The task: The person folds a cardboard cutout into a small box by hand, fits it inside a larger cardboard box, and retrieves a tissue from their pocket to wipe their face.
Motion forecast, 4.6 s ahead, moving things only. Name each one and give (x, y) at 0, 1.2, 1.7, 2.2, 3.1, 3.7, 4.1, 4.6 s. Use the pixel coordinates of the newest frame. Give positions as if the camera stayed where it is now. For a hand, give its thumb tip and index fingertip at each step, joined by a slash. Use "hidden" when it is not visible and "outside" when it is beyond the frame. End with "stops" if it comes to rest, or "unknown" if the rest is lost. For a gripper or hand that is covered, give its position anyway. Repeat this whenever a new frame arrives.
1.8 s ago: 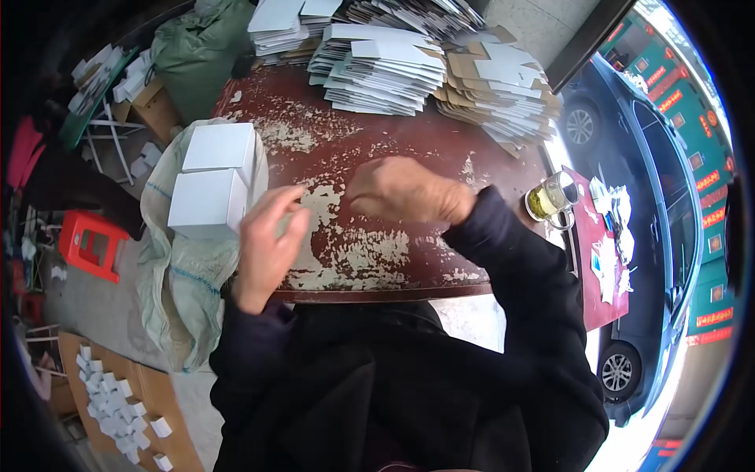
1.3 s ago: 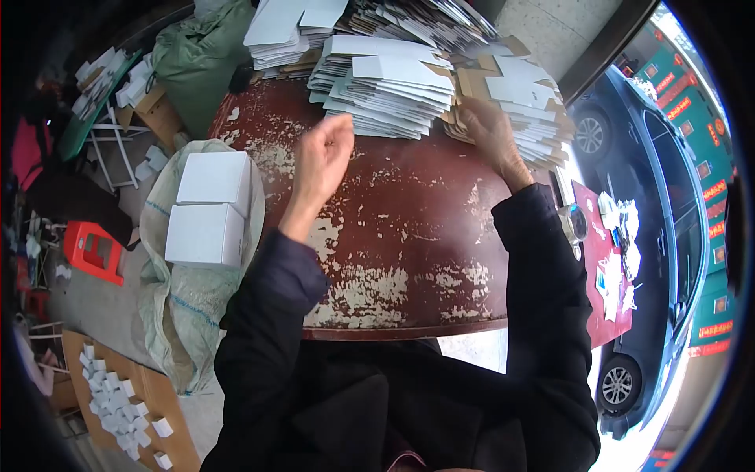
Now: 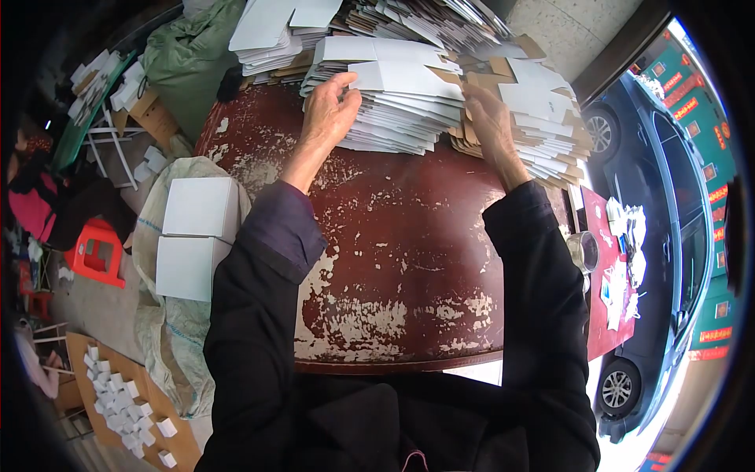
white cardboard box blank with brown inside: (393, 66) (362, 226) (351, 263) (350, 263) (351, 270) (350, 280) (352, 284) (348, 288)
left hand: (355, 94)/(354, 79) (312, 314)/(306, 280) (324, 335)/(315, 312) (311, 308)/(296, 278) (319, 322)/(312, 304) (327, 340)/(310, 310) (327, 343)/(295, 292) (349, 350)/(338, 318)
right hand: (468, 98)/(461, 90) (449, 291)/(450, 286) (426, 321)/(425, 321) (427, 317)/(430, 310) (392, 304)/(388, 290) (397, 328)/(397, 270) (394, 343)/(400, 266) (393, 347)/(399, 267)

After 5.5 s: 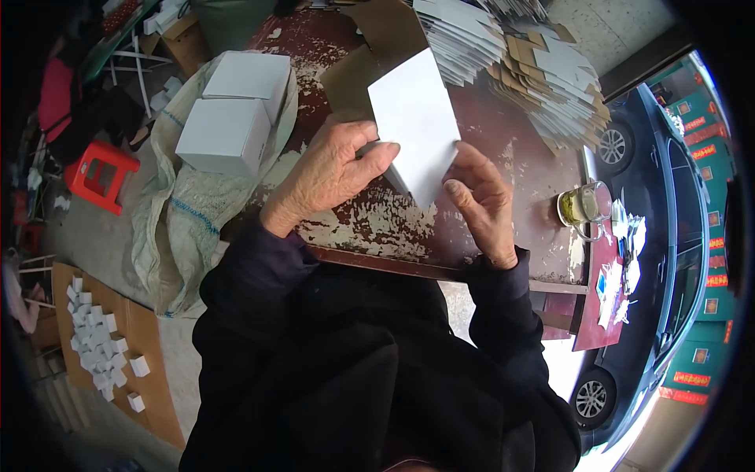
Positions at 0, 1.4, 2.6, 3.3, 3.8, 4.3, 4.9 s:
white cardboard box blank with brown inside: (399, 106) (428, 125) (422, 110) (427, 112) (437, 110) (430, 106) (417, 113)
left hand: (396, 150)/(371, 165) (386, 181)/(398, 150) (397, 171)/(402, 151) (414, 170)/(396, 137) (430, 138)/(412, 88) (390, 78)/(399, 57) (362, 99)/(379, 81)
right hand: (444, 190)/(451, 150) (417, 180)/(409, 135) (422, 174)/(415, 144) (424, 171)/(416, 145) (424, 166)/(419, 144) (414, 163)/(410, 146) (411, 172)/(412, 148)

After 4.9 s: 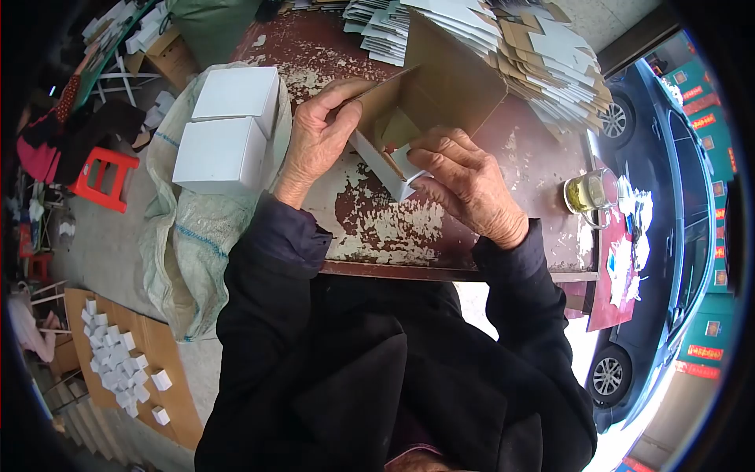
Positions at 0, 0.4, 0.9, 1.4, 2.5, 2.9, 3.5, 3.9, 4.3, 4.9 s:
white cardboard box blank with brown inside: (415, 120) (414, 120) (413, 120) (425, 119) (381, 123) (360, 120) (366, 129) (408, 133) (432, 133) (447, 130)
left hand: (356, 109)/(372, 88) (357, 117)/(370, 97) (418, 186)/(403, 132) (411, 186)/(420, 169) (385, 150)/(373, 134) (346, 135)/(336, 124) (342, 150)/(336, 136) (405, 178)/(401, 155) (425, 186)/(429, 169) (437, 191)/(441, 176)
right hand: (414, 183)/(413, 159) (416, 185)/(416, 161) (408, 186)/(406, 166) (439, 191)/(432, 162) (473, 168)/(467, 145) (436, 154)/(405, 153) (438, 147)/(420, 144) (460, 157)/(445, 153) (493, 194)/(485, 178) (469, 192)/(462, 171)

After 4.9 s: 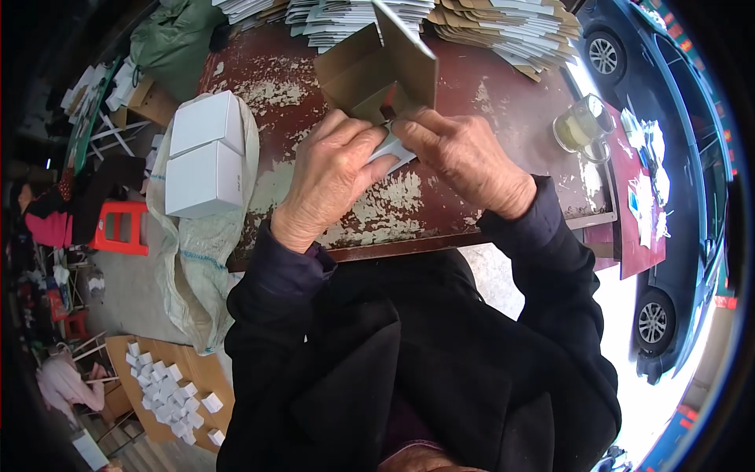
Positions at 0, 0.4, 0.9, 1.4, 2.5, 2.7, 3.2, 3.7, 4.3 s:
white cardboard box blank with brown inside: (380, 97) (385, 96) (385, 94) (393, 91) (384, 98) (384, 98) (378, 105) (366, 114) (365, 119)
left hand: (390, 159)/(386, 144) (386, 159)/(385, 148) (389, 159)/(383, 151) (397, 157)/(388, 148) (391, 171)/(391, 164) (394, 172)/(394, 165) (334, 154)/(305, 132) (348, 157)/(307, 96) (368, 182)/(331, 107)
right hand: (424, 151)/(406, 133) (423, 151)/(412, 137) (427, 149)/(417, 138) (431, 147)/(419, 135) (436, 148)/(422, 135) (419, 166)/(408, 153) (398, 176)/(417, 163) (401, 183)/(423, 167) (404, 176)/(427, 156)

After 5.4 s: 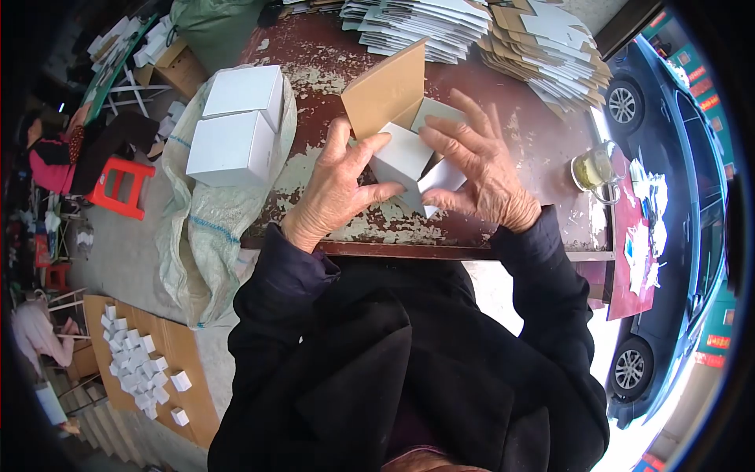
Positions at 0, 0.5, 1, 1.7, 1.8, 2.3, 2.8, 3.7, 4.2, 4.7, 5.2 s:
white cardboard box blank with brown inside: (410, 142) (416, 146) (428, 150) (426, 154) (426, 153) (422, 153) (419, 151) (430, 155) (412, 155) stops
left hand: (396, 195)/(392, 137) (397, 191)/(394, 134) (401, 195)/(405, 141) (401, 203)/(410, 149) (400, 201)/(410, 149) (395, 197)/(404, 152) (386, 196)/(393, 152) (401, 206)/(420, 160) (423, 338)/(448, 323) (585, 313)/(599, 305) (601, 288)/(612, 279)
right hand: (418, 193)/(423, 133) (428, 220)/(433, 154) (425, 215)/(431, 163) (421, 211)/(432, 166) (421, 210)/(431, 166) (416, 209)/(424, 167) (411, 206)/(414, 169) (419, 214)/(422, 177) (415, 207)/(415, 173) (416, 210)/(414, 173) unknown

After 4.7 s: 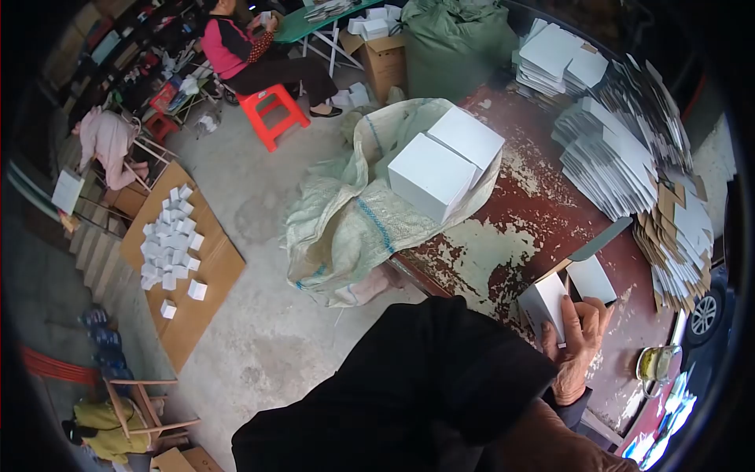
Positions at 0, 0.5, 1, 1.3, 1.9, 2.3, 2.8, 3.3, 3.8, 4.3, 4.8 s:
left hand: (585, 466)/(599, 464) (606, 454)/(617, 452) (601, 465)/(612, 463) outside (531, 308)/(562, 297) (531, 305)/(560, 293) (537, 303)/(549, 301) (529, 312)/(555, 297) (529, 311)/(553, 297) (524, 311)/(549, 299) (523, 309)/(546, 295)

